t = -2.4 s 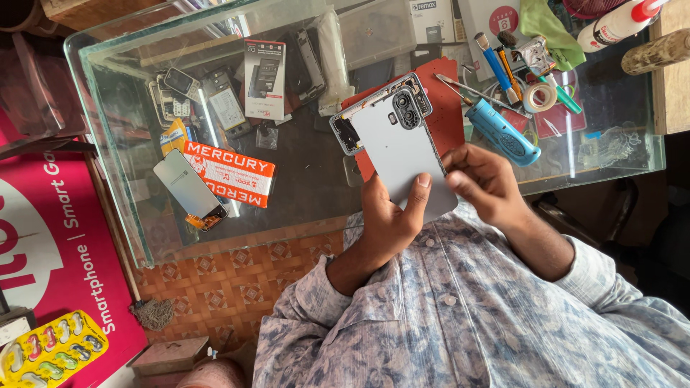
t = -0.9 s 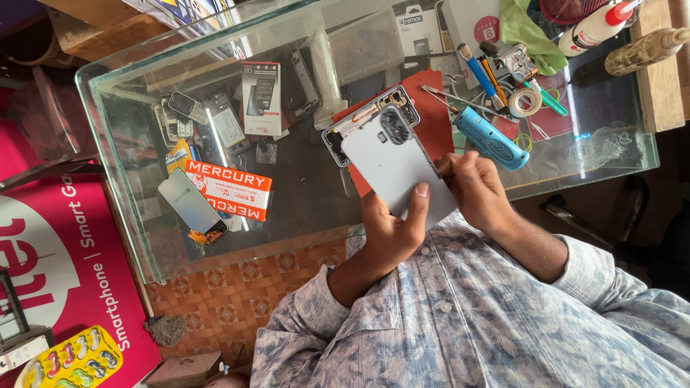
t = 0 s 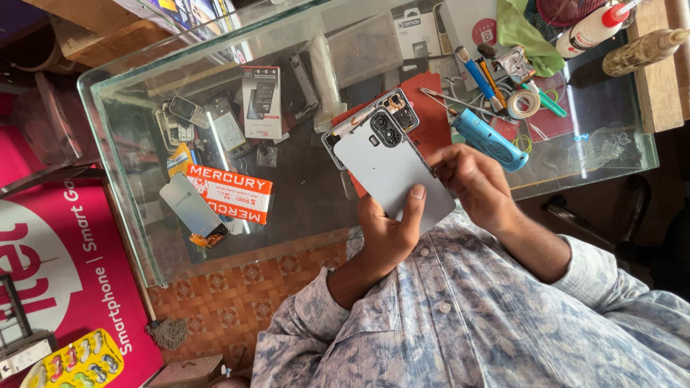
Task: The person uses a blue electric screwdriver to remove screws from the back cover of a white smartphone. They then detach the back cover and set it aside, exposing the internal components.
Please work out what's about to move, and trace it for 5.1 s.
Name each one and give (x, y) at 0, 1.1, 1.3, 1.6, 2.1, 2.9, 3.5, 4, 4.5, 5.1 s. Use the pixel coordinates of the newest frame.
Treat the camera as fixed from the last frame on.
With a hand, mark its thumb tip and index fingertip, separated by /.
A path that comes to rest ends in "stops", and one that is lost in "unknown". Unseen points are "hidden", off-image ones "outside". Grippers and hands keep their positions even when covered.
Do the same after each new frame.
white smartphone back cover: (395, 175) (397, 173) (407, 173) (407, 174) (415, 172) (394, 175) (388, 195) (387, 198) (389, 187) (386, 188)
blue electric screwdriver: (487, 139) (487, 139) (487, 139) (487, 139) (487, 139) (487, 139) (472, 138) (482, 150) (433, 202) (433, 202)
left hand: (420, 189)/(418, 182) (421, 191)/(419, 189) (426, 196)/(423, 188) (429, 198)/(426, 193) (432, 199)/(430, 191) (418, 193)/(419, 200) (370, 165)/(362, 144) (363, 163)/(366, 142) (397, 166)/(399, 132) (392, 168)/(397, 133)
right hand: (460, 165)/(436, 168) (438, 182)/(438, 177) (443, 189)/(446, 184) (451, 184)/(448, 188) (443, 190)/(452, 185) (459, 179)/(464, 190) (465, 162)/(473, 143) (474, 161)/(485, 135) (429, 218)/(434, 177) (430, 216)/(435, 171)

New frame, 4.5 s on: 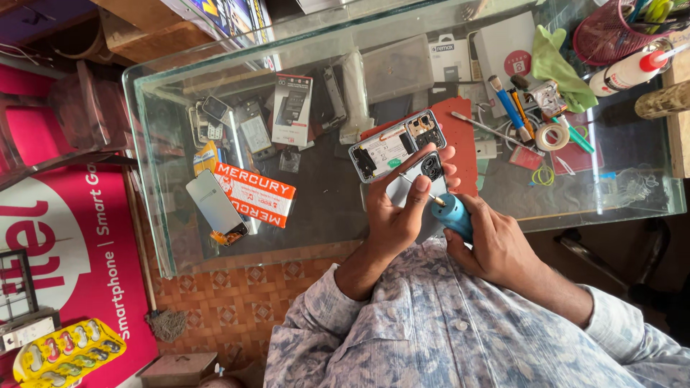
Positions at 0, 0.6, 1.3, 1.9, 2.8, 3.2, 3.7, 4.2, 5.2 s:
left hand: (428, 178)/(432, 145) (423, 179)/(431, 146) (420, 182)/(429, 149) (418, 185)/(427, 151) (419, 185)/(427, 155) (418, 185)/(424, 154) (420, 185)/(423, 154) stops
right hand: (449, 234)/(459, 194) (450, 232)/(460, 187) (449, 236)/(463, 185) (452, 234)/(467, 183) (451, 234)/(467, 182) stops

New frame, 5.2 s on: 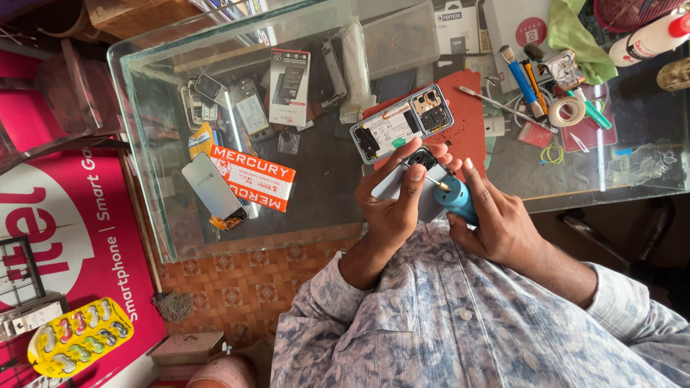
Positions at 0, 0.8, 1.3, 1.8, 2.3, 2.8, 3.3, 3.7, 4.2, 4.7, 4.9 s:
white smartphone back cover: (410, 185) (412, 183) (412, 184) (406, 185) (399, 189) (396, 189) (393, 188) (385, 182) (377, 178) (403, 174) (394, 190)
blue electric screwdriver: (458, 200) (459, 199) (459, 199) (455, 202) (457, 203) (457, 203) (455, 203) (449, 199) (438, 200) (447, 189) (482, 177)
left hand: (419, 170)/(418, 140) (420, 169)/(421, 137) (423, 168)/(420, 138) (416, 172)/(411, 141) (415, 175)/(411, 148) (418, 173)/(413, 149) (414, 171)/(409, 150) (403, 164)/(397, 143) (389, 158)/(381, 133) (366, 149)/(380, 119) (382, 138)/(375, 125)
right hand: (454, 215)/(471, 161) (453, 215)/(472, 160) (453, 215)/(469, 161) (449, 218)/(466, 164) (450, 219)/(467, 167) (452, 219)/(471, 164) (450, 221)/(466, 165) (445, 216)/(458, 160) (434, 218)/(448, 162) (443, 205)/(455, 147) (469, 186)/(481, 146)

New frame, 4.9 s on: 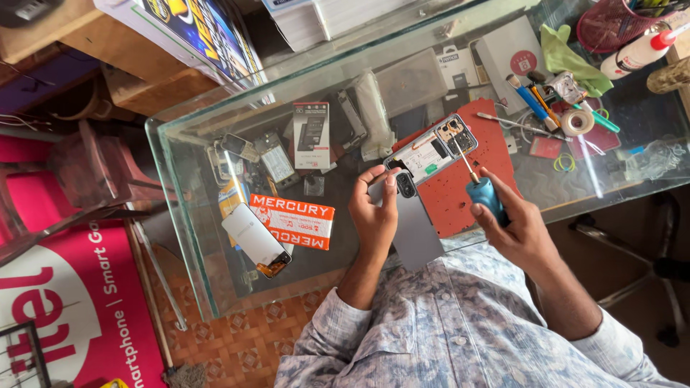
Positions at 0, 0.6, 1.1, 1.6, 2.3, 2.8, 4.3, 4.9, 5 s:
white smartphone back cover: (408, 221) (361, 220) stops
blue electric screwdriver: (487, 200) (426, 212) (417, 231) (418, 233) (418, 239) (415, 253) (410, 279) (413, 253) (414, 259)
left hand: (390, 176)/(382, 165) (413, 171)/(421, 161) (431, 177)/(441, 168) (438, 178)/(446, 172) (442, 183)/(452, 178) (447, 194)/(460, 202) (451, 222)/(440, 246) (438, 202)/(436, 227) (441, 205)/(439, 230)
right hand: (476, 210)/(482, 173) (439, 235)/(433, 192) (523, 128)/(528, 115) (621, 63)/(623, 55) (663, 13)/outside (503, 162)/(479, 149) (549, 190)/(539, 199) (634, 38)/(623, 36) (645, 16)/(645, 0)

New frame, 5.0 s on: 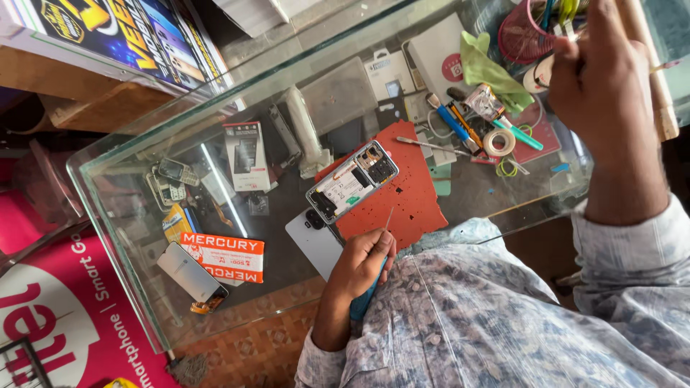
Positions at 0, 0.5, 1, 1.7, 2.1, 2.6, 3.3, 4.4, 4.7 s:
white smartphone back cover: (316, 242) (316, 242) (316, 242) (316, 242) (316, 242) (316, 242) (316, 242) (366, 248) (369, 247)
blue electric screwdriver: (367, 291) (364, 316) (369, 320) (359, 316) (356, 310) (355, 314) (407, 237) (410, 249) (410, 247)
left hand: (388, 235)/(390, 257) (384, 255)/(388, 278) (394, 260)/(396, 281) (385, 254)/(388, 276) (385, 253)/(386, 274) (378, 252)/(382, 275) (328, 236)/(285, 220) (341, 250)/(326, 227) (343, 246)/(331, 226)
right hand: (565, 45)/(565, 27) outside outside outside outside outside (401, 255)/(401, 235) (384, 261)/(387, 244) (385, 263)/(394, 248)

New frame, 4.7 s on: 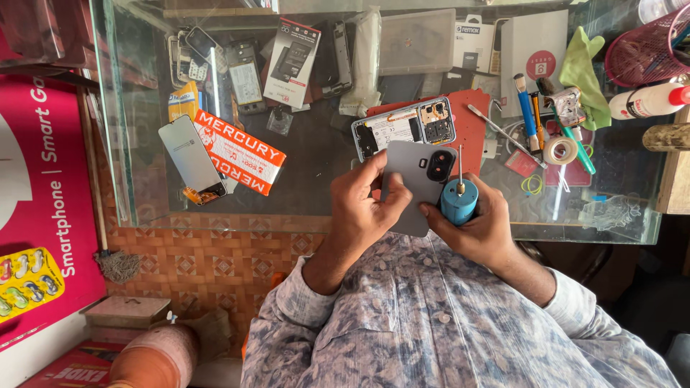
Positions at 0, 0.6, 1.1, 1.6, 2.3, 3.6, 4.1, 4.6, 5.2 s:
white smartphone back cover: (415, 189) (420, 187) (423, 189) (486, 134) (412, 119) (426, 114) stops
blue electric screwdriver: (459, 203) (461, 208) (469, 203) (503, 181) (466, 243) (447, 221) stops
left hand: (397, 174)/(396, 148) (403, 179)/(396, 151) (399, 165)/(399, 164) (451, 242)/(458, 186) (393, 147)/(405, 132) (406, 156)/(415, 139) (404, 156)/(414, 134) (401, 161)/(410, 162) (399, 166)/(403, 146)
right hand: (425, 211)/(442, 199) (425, 212)/(443, 200) (436, 208)/(445, 192) (483, 160)/(480, 162) (467, 245)/(455, 207) (440, 233)/(450, 197) stops

